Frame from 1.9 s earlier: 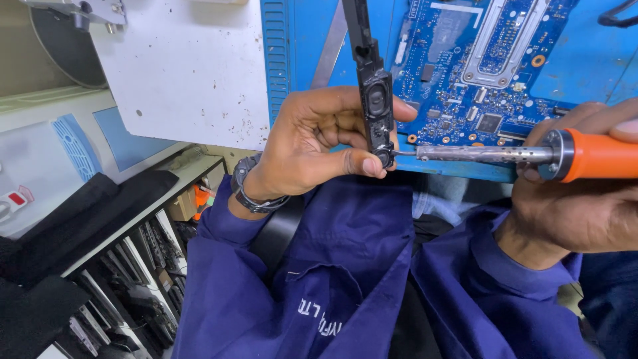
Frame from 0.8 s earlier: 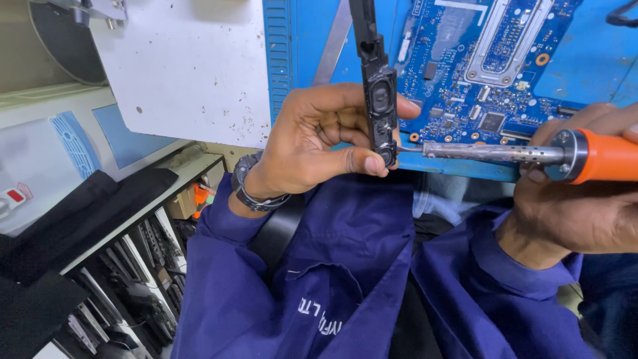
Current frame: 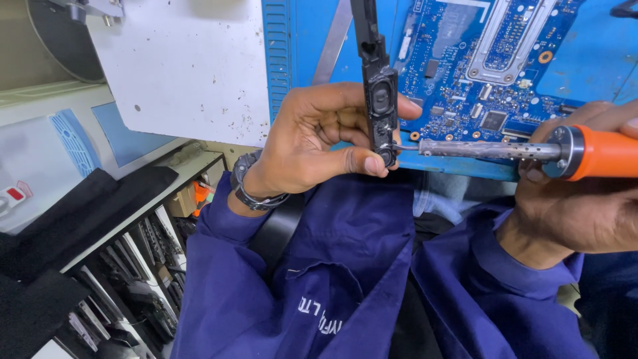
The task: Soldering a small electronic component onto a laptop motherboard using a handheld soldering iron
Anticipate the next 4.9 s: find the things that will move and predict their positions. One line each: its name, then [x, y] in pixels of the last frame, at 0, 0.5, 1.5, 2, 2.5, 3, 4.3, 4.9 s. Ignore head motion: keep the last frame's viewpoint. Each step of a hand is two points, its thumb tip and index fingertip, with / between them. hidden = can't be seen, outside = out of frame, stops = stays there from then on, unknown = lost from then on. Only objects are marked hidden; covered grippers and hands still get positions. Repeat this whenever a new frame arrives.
orange-handled soldering iron: [591, 153] [605, 154] [603, 152] [601, 152] [601, 152] [601, 149] [598, 156] [597, 156]
right hand: outside/[612, 127] outside/[584, 161] outside/[593, 160] outside/[587, 160] outside/[589, 160] outside/[595, 154] outside/[590, 161] outside/[582, 165]

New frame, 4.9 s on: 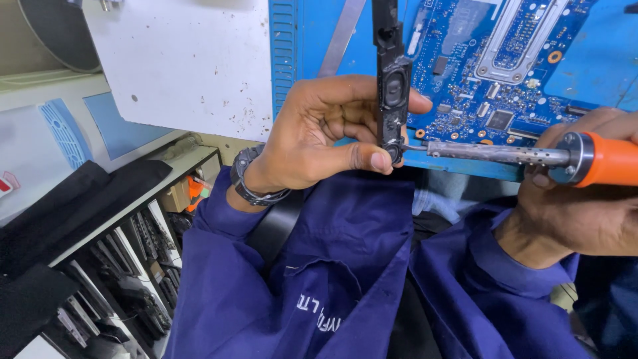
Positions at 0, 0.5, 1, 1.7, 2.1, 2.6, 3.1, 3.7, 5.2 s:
right hand: outside/[585, 167] outside/[578, 166] outside/[579, 167] outside/[588, 171] outside/[634, 152] outside outside/[633, 146] outside/[634, 144] outside/[626, 145]

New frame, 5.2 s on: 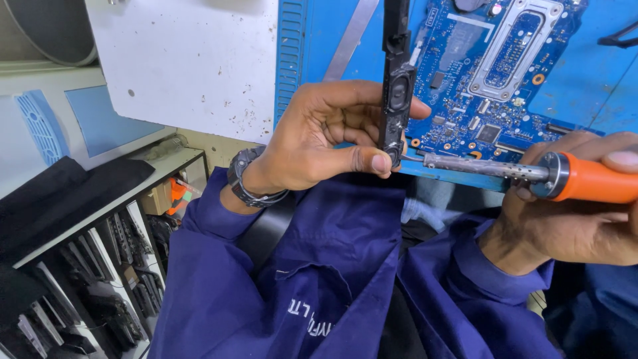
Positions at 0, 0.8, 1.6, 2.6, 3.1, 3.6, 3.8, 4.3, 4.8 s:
black laptop speaker module: [397, 70] [397, 70] [394, 70] [394, 70] [292, 76] [258, 103] [282, 109] [327, 80] [340, 91]
orange-handled soldering iron: [577, 177] [576, 177] [576, 176] [603, 179] outside outside outside outside outside
left hand: [397, 167]/[415, 105] [396, 166]/[414, 105] [395, 169]/[413, 115] [395, 168]/[410, 111] [335, 176]/[334, 115] [306, 189]/[295, 137] [315, 179]/[305, 136] [345, 157]/[348, 102] [335, 160]/[315, 119]
right hand: outside/[601, 159] outside/[601, 157] outside/[600, 159] outside/[609, 162] outside outside outside outside outside

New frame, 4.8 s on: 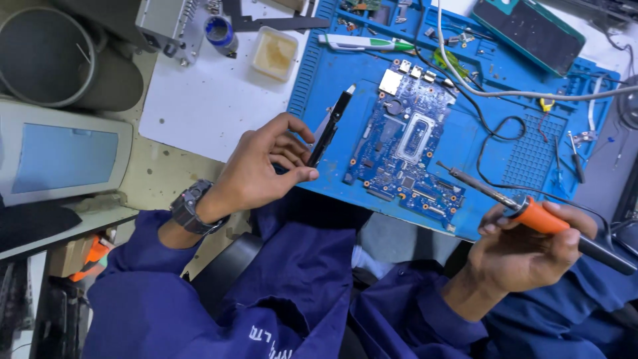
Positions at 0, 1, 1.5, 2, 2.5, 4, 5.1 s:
black laptop speaker module: [328, 130] [335, 129] [336, 131] stops
orange-handled soldering iron: [532, 214] [522, 215] [500, 211] stops
left hand: [318, 173]/[311, 144] [322, 169]/[317, 150] [325, 170]/[324, 146] [331, 167]/[331, 146] [330, 168]/[334, 140] [381, 215]/[383, 194] [285, 17]/[284, 4]
right hand: [573, 233]/[552, 213] [559, 229]/[539, 212] [534, 223]/[518, 207] [535, 223]/[516, 209] [534, 222]/[517, 209] [536, 224]/[516, 203] [530, 224]/[518, 211]

